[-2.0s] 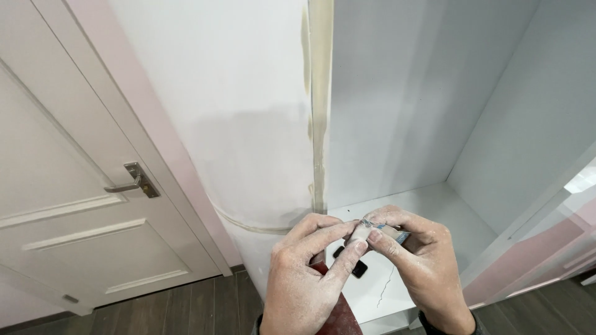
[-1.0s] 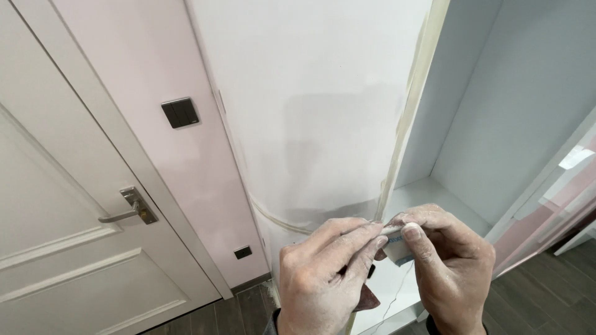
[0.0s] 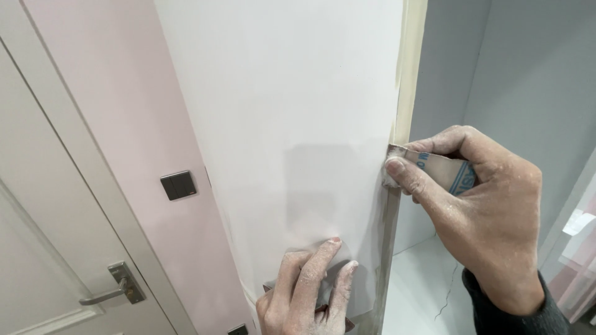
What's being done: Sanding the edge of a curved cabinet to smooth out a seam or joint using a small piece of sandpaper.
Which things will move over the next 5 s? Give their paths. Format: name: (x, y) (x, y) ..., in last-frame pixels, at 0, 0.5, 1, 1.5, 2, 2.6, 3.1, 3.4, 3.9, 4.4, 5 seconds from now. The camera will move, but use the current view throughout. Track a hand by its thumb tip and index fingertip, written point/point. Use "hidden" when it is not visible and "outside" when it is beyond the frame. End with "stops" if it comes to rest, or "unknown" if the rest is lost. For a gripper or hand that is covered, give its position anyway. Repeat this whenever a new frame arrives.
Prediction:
small folded sandpaper with blue print: (428, 168) (434, 175) (431, 162) (430, 160) (425, 184) (427, 179) (429, 165) (423, 170) (426, 152) (414, 200) (414, 201)
dark red sandpaper sheet: (321, 315) (325, 315) (327, 322) (326, 322) (326, 318) (324, 322) (321, 318) (322, 309) (320, 308) (267, 291) (266, 289)
right hand: (391, 156)/(409, 153) (394, 154)/(414, 158) (388, 150)/(413, 161) (387, 147)/(410, 158) (387, 161)/(406, 170) (389, 156)/(407, 166) (393, 141)/(415, 157) (387, 149)/(407, 158) (390, 142)/(406, 151) (384, 171)/(400, 185) (384, 165)/(404, 193)

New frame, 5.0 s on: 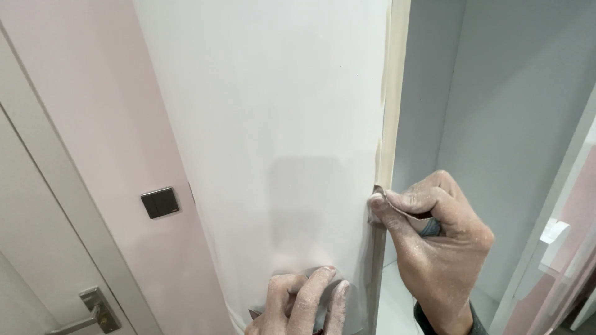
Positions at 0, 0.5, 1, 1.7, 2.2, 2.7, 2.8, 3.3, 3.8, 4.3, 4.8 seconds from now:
small folded sandpaper with blue print: (406, 217) (414, 162) (394, 183) (397, 151) (394, 193) (399, 164) (400, 161) (412, 136) (404, 135) (406, 140) (396, 149)
dark red sandpaper sheet: (256, 315) (256, 317) (254, 313) (256, 316) (259, 313) (259, 316) (258, 315) (256, 311) (236, 295) (215, 278) hidden
left hand: (339, 278)/(330, 270) (341, 278)/(330, 272) (339, 278)/(329, 271) (341, 281)/(331, 275) (344, 278)/(330, 271) (345, 278)/(331, 272) (345, 278)/(331, 272) (343, 281)/(332, 277) (342, 290)/(330, 278) (314, 288)/(306, 269) (310, 295)/(304, 277)
right hand: (375, 182)/(395, 209) (381, 151)/(400, 172) (373, 166)/(395, 190) (377, 134)/(399, 168) (373, 167)/(394, 193) (380, 139)/(402, 165) (385, 135)/(404, 162) (392, 121)/(401, 158) (386, 119)/(394, 152) (395, 124)/(395, 162) (387, 135)/(386, 174)

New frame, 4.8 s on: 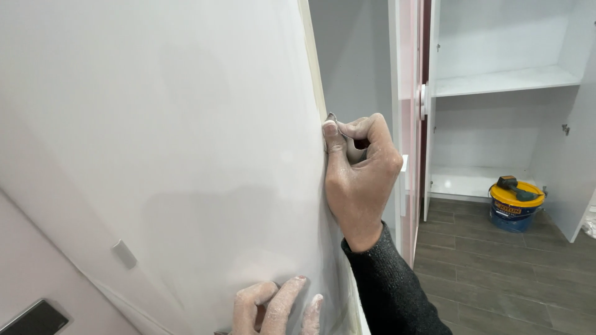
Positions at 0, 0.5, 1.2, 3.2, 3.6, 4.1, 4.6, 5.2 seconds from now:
small folded sandpaper with blue print: (345, 139) (344, 150) (351, 184) (382, 245) (390, 280) outside (389, 313) (392, 319)
dark red sandpaper sheet: hidden hidden (222, 334) outside outside outside outside outside
left hand: (313, 291)/(302, 279) (310, 291)/(301, 283) (310, 286)/(299, 277) (359, 233)/(352, 205) (372, 318)/(360, 290) outside outside/(337, 322) (360, 330)/(347, 297)
right hand: (332, 131)/(345, 159) (332, 140)/(345, 169) (339, 169)/(348, 191) (380, 253)/(372, 238) (385, 283)/(381, 277) outside (387, 319)/(386, 320) (391, 325)/(389, 324)

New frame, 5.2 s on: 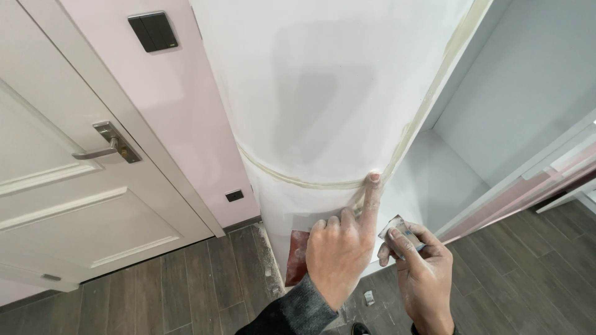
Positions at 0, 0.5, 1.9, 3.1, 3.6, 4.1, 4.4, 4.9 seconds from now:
small folded sandpaper with blue print: (399, 232) (415, 242) (384, 263) (374, 208) (373, 203) (400, 182) (388, 192) (396, 187)
dark red sandpaper sheet: (298, 258) hidden (371, 328) (310, 262) (311, 255) stops
left hand: (360, 212)/(370, 178) (374, 248)/(374, 222) (376, 268)/(377, 256) (313, 210)/(276, 186) stops
right hand: (393, 234)/(392, 232) (404, 241)/(409, 232) (386, 262)/(384, 260) (371, 187)/(375, 199) (361, 189)/(366, 207) (385, 175)/(382, 194) (374, 183)/(376, 198) (377, 176)/(379, 198)

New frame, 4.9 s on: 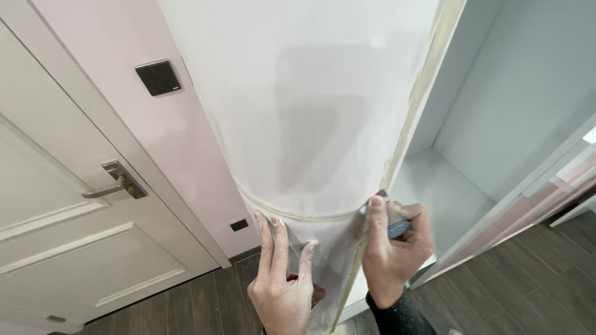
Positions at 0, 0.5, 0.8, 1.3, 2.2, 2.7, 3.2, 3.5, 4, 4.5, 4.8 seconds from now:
small folded sandpaper with blue print: (391, 217) (391, 222) (395, 216) (390, 223) (387, 234) (376, 243) (390, 222) (380, 235) (384, 221) (382, 227) (379, 223)
dark red sandpaper sheet: (312, 291) (310, 297) (315, 296) (315, 295) (320, 276) (322, 280) (312, 283) (312, 285) (313, 284) (310, 285) (304, 285)
left hand: (312, 241)/(278, 221) (311, 241)/(278, 221) (317, 241)/(278, 221) (317, 240)/(279, 222) (308, 225)/(268, 205) (315, 222)/(274, 201) (307, 220)/(267, 203) (308, 219)/(265, 202) (307, 221)/(264, 202) stops
right hand: (372, 207)/(375, 229) (370, 209)/(377, 229) (374, 206)/(374, 224) (376, 207)/(383, 228) (373, 221)/(380, 231) (364, 228)/(374, 237) (373, 213)/(381, 227) (362, 221)/(368, 235) (364, 212)/(373, 230) (357, 216)/(365, 227) (356, 217)/(362, 228)

